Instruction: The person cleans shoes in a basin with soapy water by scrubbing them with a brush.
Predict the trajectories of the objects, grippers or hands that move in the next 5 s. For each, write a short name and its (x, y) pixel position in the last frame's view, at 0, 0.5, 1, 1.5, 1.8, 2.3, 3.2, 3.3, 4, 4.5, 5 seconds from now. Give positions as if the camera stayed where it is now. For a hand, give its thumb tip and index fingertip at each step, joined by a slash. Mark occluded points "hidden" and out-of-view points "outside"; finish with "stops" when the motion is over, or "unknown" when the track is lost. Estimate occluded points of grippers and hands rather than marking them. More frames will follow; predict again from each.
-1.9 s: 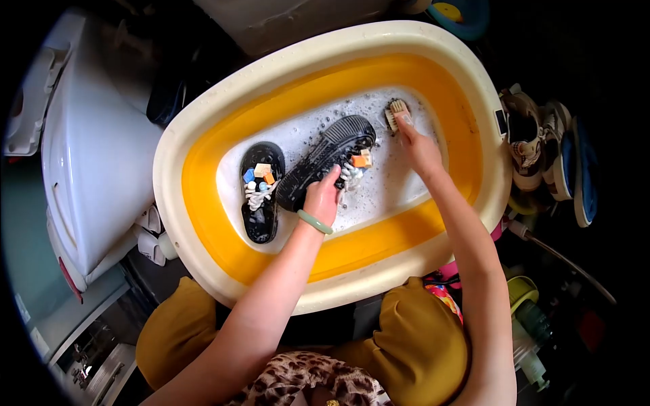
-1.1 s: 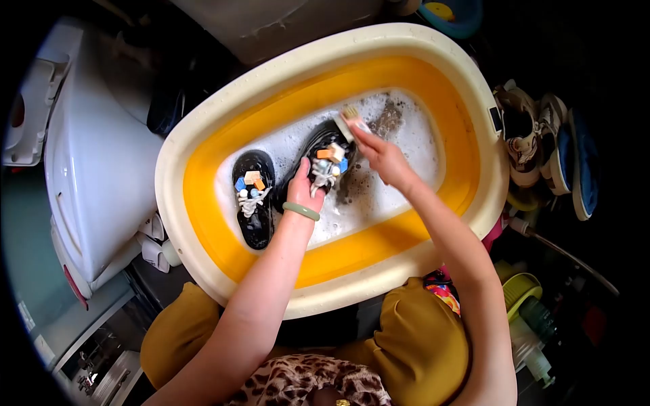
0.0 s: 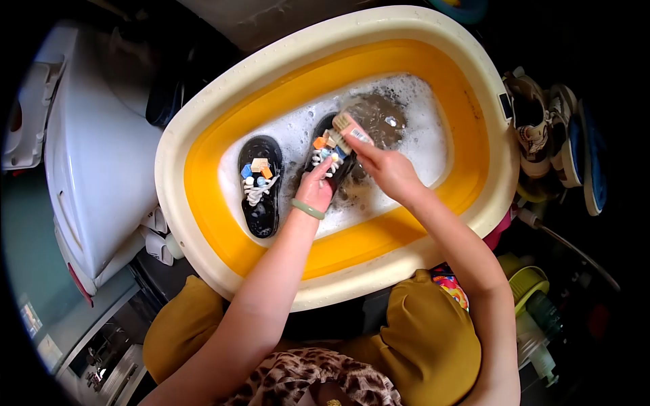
black clog with white laces and block charms: (326, 157) (332, 155) (328, 162) (317, 161) (315, 163) (313, 163) (323, 173) (322, 173) (349, 167) stops
pink scrubbing brush: (350, 130) (392, 124) (324, 109) (331, 124) (321, 123) (323, 135) (336, 112) (339, 133) (361, 127) (370, 127) (394, 120)
left hand: (321, 141)/(325, 137) (296, 128)/(313, 118) (290, 124)/(300, 118) (281, 127)/(288, 121) (282, 136)/(292, 129) (280, 135)/(291, 129) (288, 143)/(296, 144) (287, 142)/(296, 144) (331, 139)/(338, 134) (343, 150)/(348, 152) (354, 161)/(357, 157)
right hand: (354, 140)/(343, 121) (389, 129)/(383, 113) (333, 121)/(316, 100) (342, 139)/(326, 122) (336, 132)/(321, 118) (342, 136)/(321, 125) (341, 113)/(326, 96) (350, 142)/(334, 124) (366, 130)/(358, 114) (375, 130)/(367, 116) (395, 118)/(388, 106)

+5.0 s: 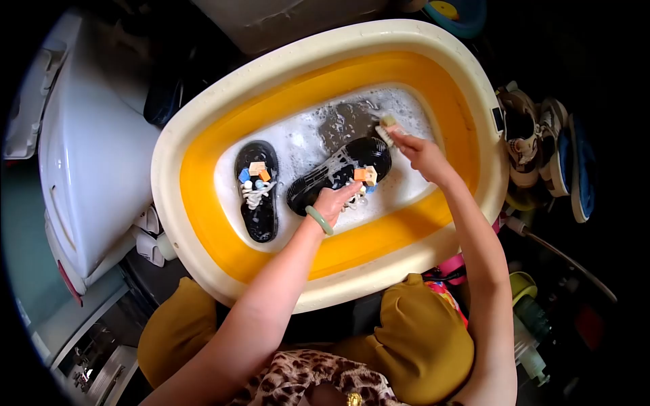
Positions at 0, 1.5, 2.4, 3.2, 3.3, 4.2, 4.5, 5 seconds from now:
black clog with white laces and block charms: (339, 175) (324, 149) (337, 152) (327, 160) (328, 157) (325, 160) stops
pink scrubbing brush: (389, 130) (337, 178) (331, 151) (417, 112) (387, 138) (319, 167) (342, 148) (403, 111)
left hand: (349, 169)/(352, 165) (300, 123)/(318, 124) (314, 133)/(326, 128) (304, 137)/(314, 134) (304, 132)/(315, 128) (295, 140)/(309, 134) (289, 141)/(306, 133) (285, 135)/(305, 125)
right hand: (390, 128)/(384, 116) (344, 193)/(330, 173) (338, 167)/(322, 149) (401, 119)/(402, 111) (378, 148)/(374, 132) (329, 179)/(311, 162) (359, 163)/(342, 144) (401, 124)/(393, 108)

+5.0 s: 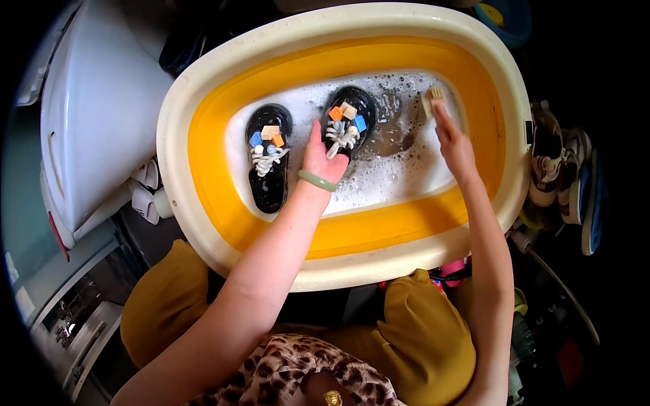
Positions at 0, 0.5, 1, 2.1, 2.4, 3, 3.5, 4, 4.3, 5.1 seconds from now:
black clog with white laces and block charms: (342, 134) (348, 138) (350, 140) (346, 139) (344, 141) (366, 150) (357, 145) (359, 143) (359, 153) (347, 167)
pink scrubbing brush: (435, 104) (334, 129) (325, 138) (320, 122) (349, 147) (338, 122) (350, 144) (373, 157) (430, 117) (341, 122)
left hand: (308, 104)/(332, 97) (318, 111)/(331, 108) (317, 106)/(331, 105) (311, 114)/(326, 110) (316, 113)/(329, 111) (331, 118)/(345, 118) (320, 111)/(335, 108) (323, 111)/(342, 110) (313, 135)/(329, 141) (263, 129)/(268, 132)
right hand: (430, 116)/(425, 98) (351, 146)/(334, 122) (346, 155)/(327, 131) (326, 132)/(312, 114) (358, 165)/(343, 143) (343, 133)/(330, 115) (360, 161)/(343, 140) (386, 167)/(372, 148) (423, 126)/(418, 109) (344, 144)/(333, 116)

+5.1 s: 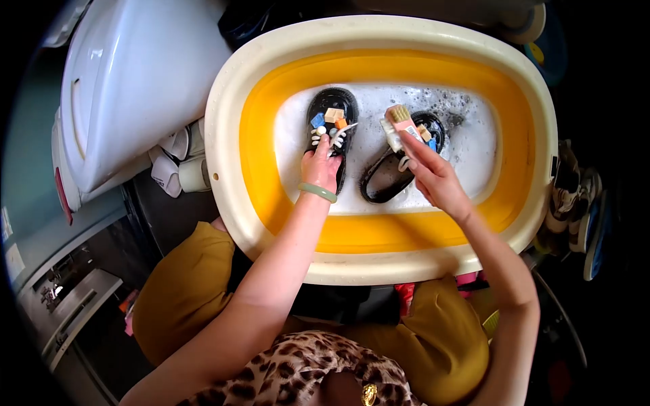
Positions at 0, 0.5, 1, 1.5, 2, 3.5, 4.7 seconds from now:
black clog with white laces and block charms: (329, 139) (334, 165) (345, 199) (312, 167) (310, 151) (323, 139) (325, 147)
pink scrubbing brush: (402, 127) (363, 116) (383, 146) (385, 146) (363, 192) (474, 177) (410, 177)
left hand: (316, 118)/(318, 122) (314, 134)/(319, 131) (314, 158)/(326, 146) (300, 147)/(303, 134) (296, 136)/(304, 122) (288, 140)/(294, 126) (307, 141)/(314, 125)
right hand: (402, 148)/(395, 120) (344, 125)/(346, 98) (358, 143)/(362, 113) (357, 156)/(361, 125) (337, 214)/(348, 177) (458, 151)/(461, 146) (384, 183)/(396, 152)

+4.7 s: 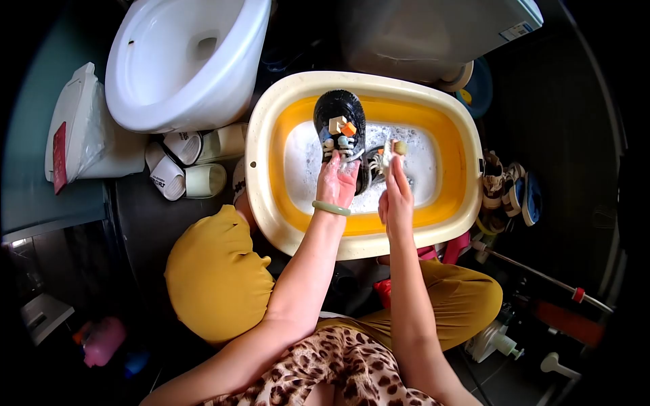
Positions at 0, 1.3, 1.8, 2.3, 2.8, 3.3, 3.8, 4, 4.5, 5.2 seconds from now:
black clog with white laces and block charms: (375, 165) (375, 165) (375, 165) (375, 165) (375, 165) (375, 165) (375, 165) (375, 165) (385, 160) (398, 156)
black clog with white laces and block charms: (341, 140) (346, 136) (344, 129) (342, 134) (344, 151) (355, 148) (327, 142) (321, 151) (342, 153) (342, 153)
pink scrubbing brush: (394, 155) (405, 167) (396, 172) (399, 170) (381, 162) (406, 163) (424, 154) (435, 160) (396, 149) (405, 157)
left hand: (327, 137)/(330, 129) (321, 138)/(328, 127) (313, 137)/(319, 127) (313, 138)/(318, 131) (325, 145)/(331, 136) (330, 139)/(338, 129) (312, 122)/(313, 119) (309, 128)/(310, 127) (332, 173)/(328, 146) (350, 161)/(342, 148)
right hand: (380, 160)/(383, 144) (392, 160)/(395, 149) (377, 172)/(381, 157) (386, 166)/(388, 153) (369, 163)/(369, 146) (384, 176)/(385, 154) (418, 157)/(411, 144) (435, 160)/(427, 152) (391, 155)/(398, 143) (408, 162)/(408, 153)

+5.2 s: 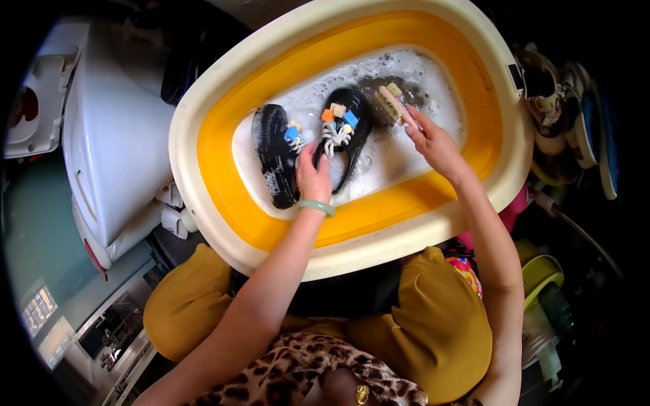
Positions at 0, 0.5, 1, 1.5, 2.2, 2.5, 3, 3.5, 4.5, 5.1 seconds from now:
black clog with white laces and block charms: (338, 137) (349, 120) (337, 117) (351, 118) (343, 127) (342, 126) (342, 126) (346, 125) (358, 93) (322, 136)
pink scrubbing brush: (397, 106) (362, 159) (364, 124) (364, 129) (364, 136) (351, 134) (353, 158) (354, 136) (437, 102) (392, 101)
left hand: (317, 141)/(302, 128) (341, 140)/(328, 127) (314, 109)/(344, 105) (344, 110)/(350, 98) (320, 108)/(344, 105) (314, 106)/(340, 103) (313, 106)/(342, 107) (312, 104)/(343, 102) (341, 110)/(300, 72) (283, 118)/(323, 110)
right hand: (400, 113)/(402, 96) (380, 162)/(368, 142) (370, 123)/(363, 109) (363, 104)/(362, 100) (370, 129)/(362, 114) (354, 133)/(342, 121) (373, 161)/(356, 141) (371, 137)/(354, 122) (441, 99)/(444, 82) (403, 104)/(402, 87)

